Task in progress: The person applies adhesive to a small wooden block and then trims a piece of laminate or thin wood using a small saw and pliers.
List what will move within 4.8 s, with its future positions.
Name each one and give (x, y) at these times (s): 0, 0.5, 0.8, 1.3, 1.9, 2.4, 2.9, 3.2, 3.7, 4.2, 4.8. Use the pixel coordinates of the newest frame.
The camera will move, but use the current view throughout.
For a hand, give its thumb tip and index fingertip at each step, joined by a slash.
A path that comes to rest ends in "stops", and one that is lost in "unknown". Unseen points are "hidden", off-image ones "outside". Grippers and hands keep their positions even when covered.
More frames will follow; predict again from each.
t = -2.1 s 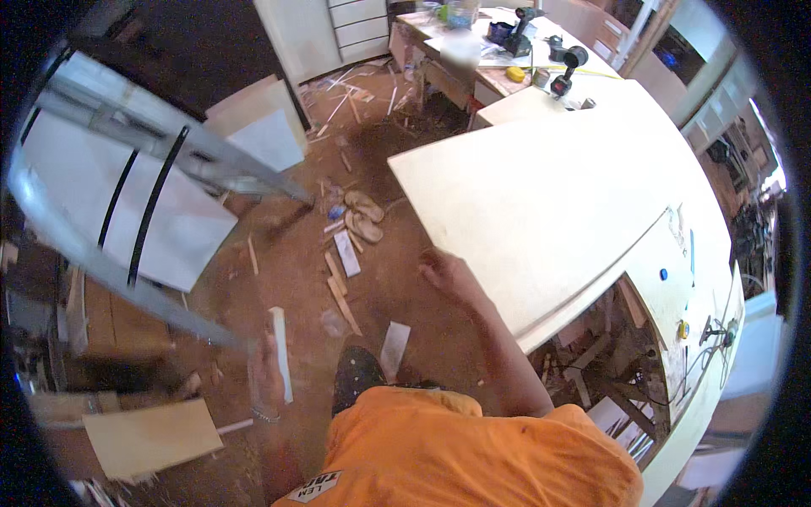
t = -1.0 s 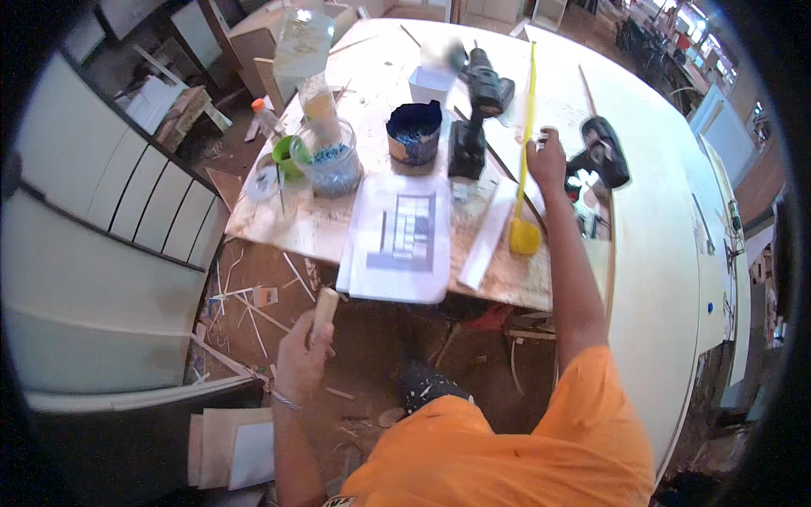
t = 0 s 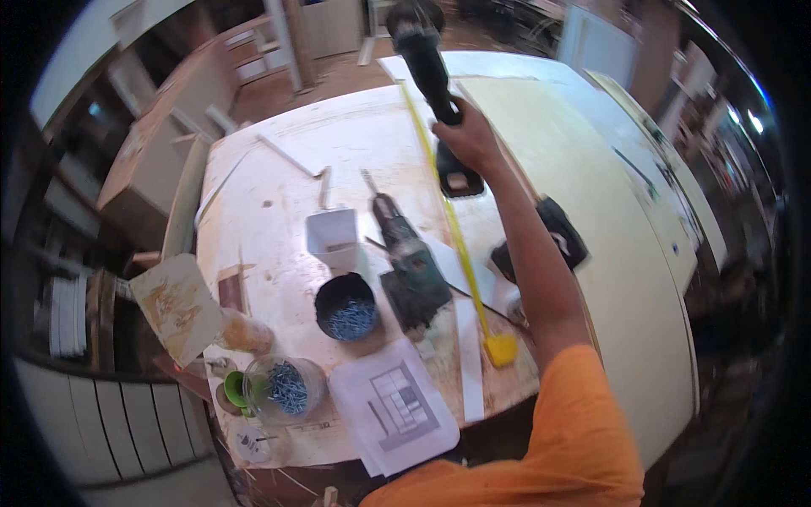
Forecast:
small wooden strip with white laminate edge: (331, 497) (388, 483) (516, 495) (649, 491) (694, 463) (729, 388) (735, 322) (730, 285) (719, 249) stops
teal cordless angle grinder: (442, 104) outside outside outside (675, 506) (712, 433) (739, 367) (750, 327) (744, 270) (736, 260) (736, 260)
left hand: (337, 503)/outside (392, 495)/(386, 483) outside/(507, 491) (645, 496)/(646, 484) (692, 466)/(690, 462) (729, 393)/(725, 390) (736, 325)/(733, 321) (730, 288)/(728, 284) (720, 250)/(719, 245) (719, 244)/(716, 238) (719, 244)/(716, 238)
right hand: (432, 126)/(445, 99) (649, 463)/(652, 428) outside outside (684, 498)/(679, 499) (715, 428)/(711, 429) (736, 365)/(732, 366) (746, 326)/(742, 328) (737, 269)/(735, 273) (730, 257)/(727, 262) (730, 259)/(728, 264)

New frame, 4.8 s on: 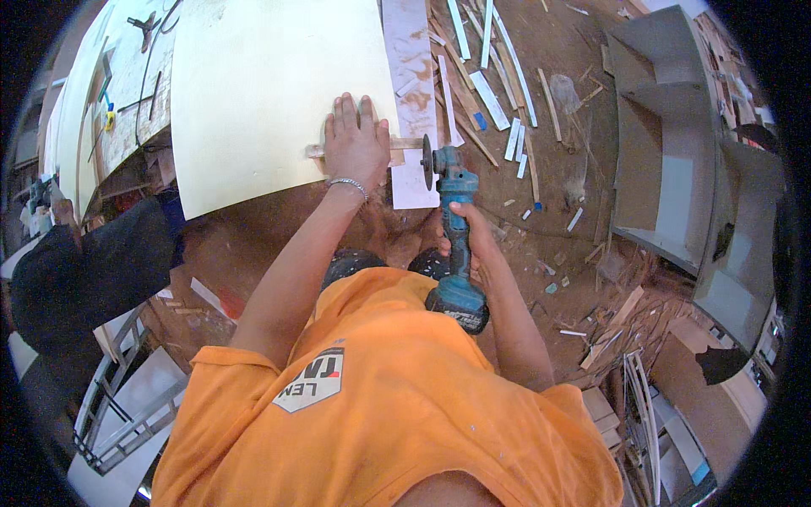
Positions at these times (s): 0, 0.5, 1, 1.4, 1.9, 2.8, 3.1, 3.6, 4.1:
small wooden strip with white laminate edge: (394, 144) (398, 144) (398, 143) (385, 155) (368, 142) stops
teal cordless angle grinder: (457, 234) (454, 232) (453, 236) (478, 234) (462, 232) (457, 224) stops
left hand: (381, 123)/(362, 97) (385, 123)/(364, 99) (385, 122)/(362, 98) (386, 160)/(379, 148) (383, 138)/(377, 132) (386, 139)/(383, 136) stops
right hand: (454, 205)/(444, 218) (453, 206)/(445, 221) (452, 202)/(442, 223) (485, 201)/(466, 217) (458, 205)/(450, 216) (456, 193)/(444, 215) stops

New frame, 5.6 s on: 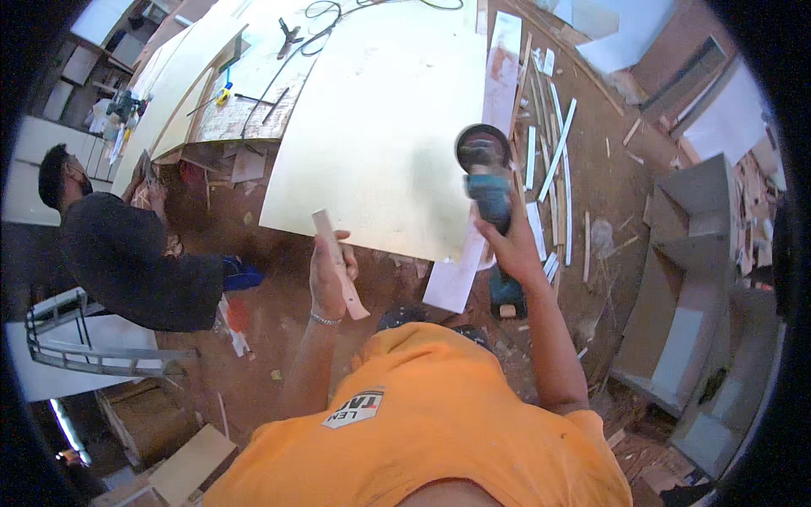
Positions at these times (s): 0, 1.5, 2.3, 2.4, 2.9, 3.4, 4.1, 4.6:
small wooden strip with white laminate edge: (338, 265) (513, 199) (552, 71) (539, 63) (489, 50) stops
teal cordless angle grinder: (495, 218) (391, 144) stops
left hand: (323, 236)/(347, 236) (518, 170)/(516, 178) (484, 52)/(479, 54) (476, 51)/(469, 51) (480, 58)/(446, 44) (477, 47)/(439, 44) (483, 42)/(442, 39) (479, 42)/(442, 36)
right hand: (481, 224)/(508, 185) (523, 217)/(514, 209) (557, 80)/(553, 69) (545, 71)/(539, 62) (499, 49)/(494, 57) (489, 49)/(488, 60) (488, 44)/(498, 55) (487, 47)/(502, 57)

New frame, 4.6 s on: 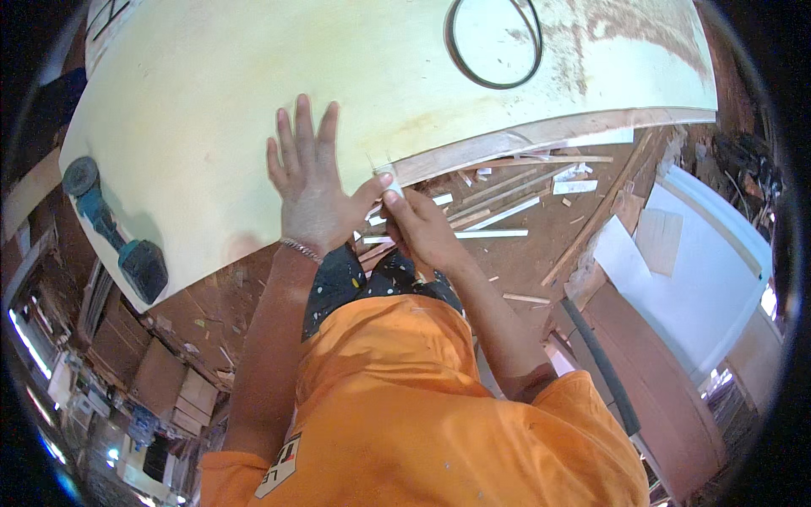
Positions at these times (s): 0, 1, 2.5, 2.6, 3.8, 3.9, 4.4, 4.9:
small wooden strip with white laminate edge: (394, 189) (397, 191) (401, 231) (403, 231) (394, 220) (387, 204) (398, 203) (390, 202)
left hand: (385, 177)/(332, 104) (389, 183)/(336, 105) (375, 166)/(317, 100) (375, 165)/(317, 100) (371, 161)/(310, 94) (372, 161)/(310, 96) (383, 156)/(370, 150) (391, 177)/(361, 151)
right hand: (388, 191)/(388, 222) (395, 193)/(388, 212) (377, 183)/(385, 186) (377, 185)/(386, 185) (374, 172)/(376, 181) (370, 173)/(379, 176) (493, 229)/(495, 221) (471, 233)/(466, 227)

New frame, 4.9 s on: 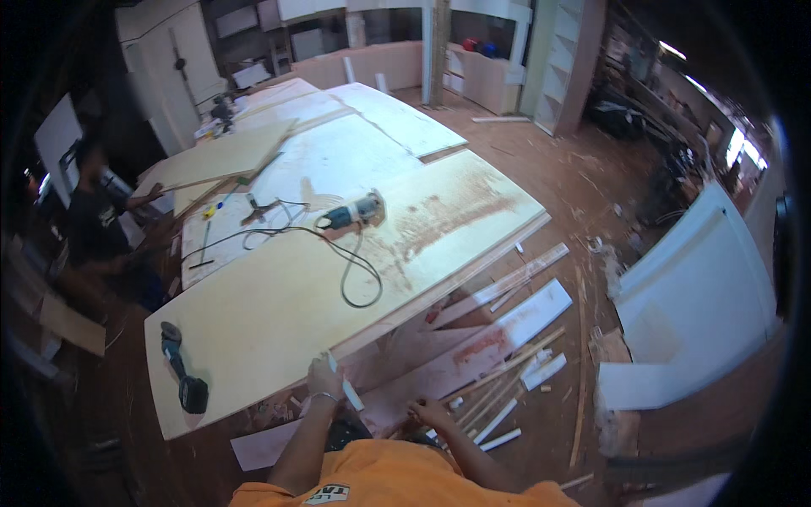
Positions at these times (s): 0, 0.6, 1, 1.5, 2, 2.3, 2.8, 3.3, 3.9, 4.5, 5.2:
short pencil: hidden hidden hidden (380, 401) (335, 373) (331, 368) (337, 365) (355, 313) (356, 313) (354, 314) (336, 348)
left hand: (341, 366)/(325, 355) (334, 369)/(328, 351) (330, 361)/(326, 347) (328, 361)/(336, 350) (327, 378)/(325, 370) (328, 379)/(316, 386) (340, 369)/(343, 378) (343, 370)/(351, 383) (337, 366)/(333, 376) (337, 366)/(333, 379) (332, 355)/(327, 364)
right hand: (409, 403)/(410, 405) (412, 422)/(419, 419) (396, 436)/(401, 431) (380, 392)/(385, 391) (339, 366)/(345, 370) (336, 364)/(344, 370) (339, 360)/(350, 368) (349, 314)/(360, 323) (346, 314)/(356, 325) (345, 315)/(355, 325) (338, 349)/(337, 348)

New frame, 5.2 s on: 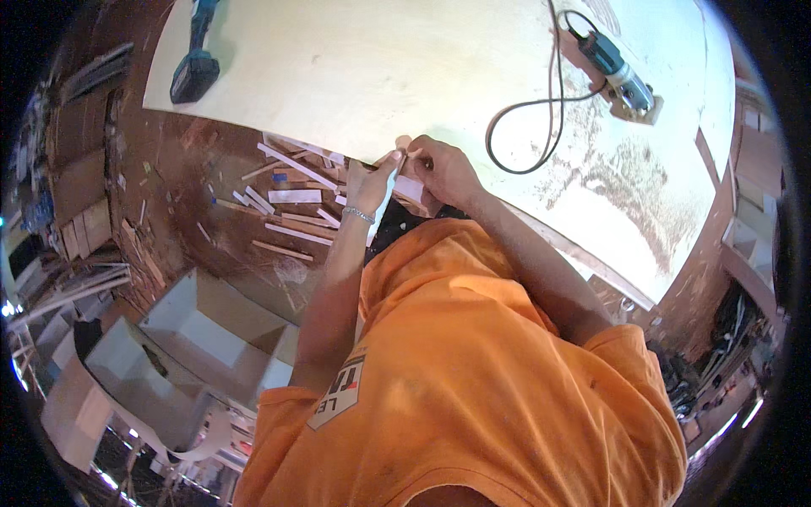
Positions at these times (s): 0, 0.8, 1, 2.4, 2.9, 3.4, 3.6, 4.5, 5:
small wooden strip with white laminate edge: (384, 200) (391, 198) (406, 198) (375, 303) (482, 322) (560, 349) (595, 339) (668, 349) hidden
short pencil: (413, 153) (422, 148) (415, 152) hidden hidden (563, 353) (598, 341) hidden hidden
left hand: (400, 154)/(386, 146) (385, 158)/(374, 156) (404, 164)/(397, 146) (395, 290)/(397, 290) (476, 325)/(465, 324) (557, 355)/(560, 345) (592, 346)/(595, 337) (684, 282)/(680, 277) (706, 290)/(702, 283)
right hand: (413, 161)/(414, 153) (414, 156)/(422, 149) (410, 160)/(418, 161) (401, 301)/(401, 287) (486, 331)/(488, 322) (565, 350)/(562, 346) (601, 339)/(596, 335) (668, 350)/(668, 347) (674, 336)/(671, 336)

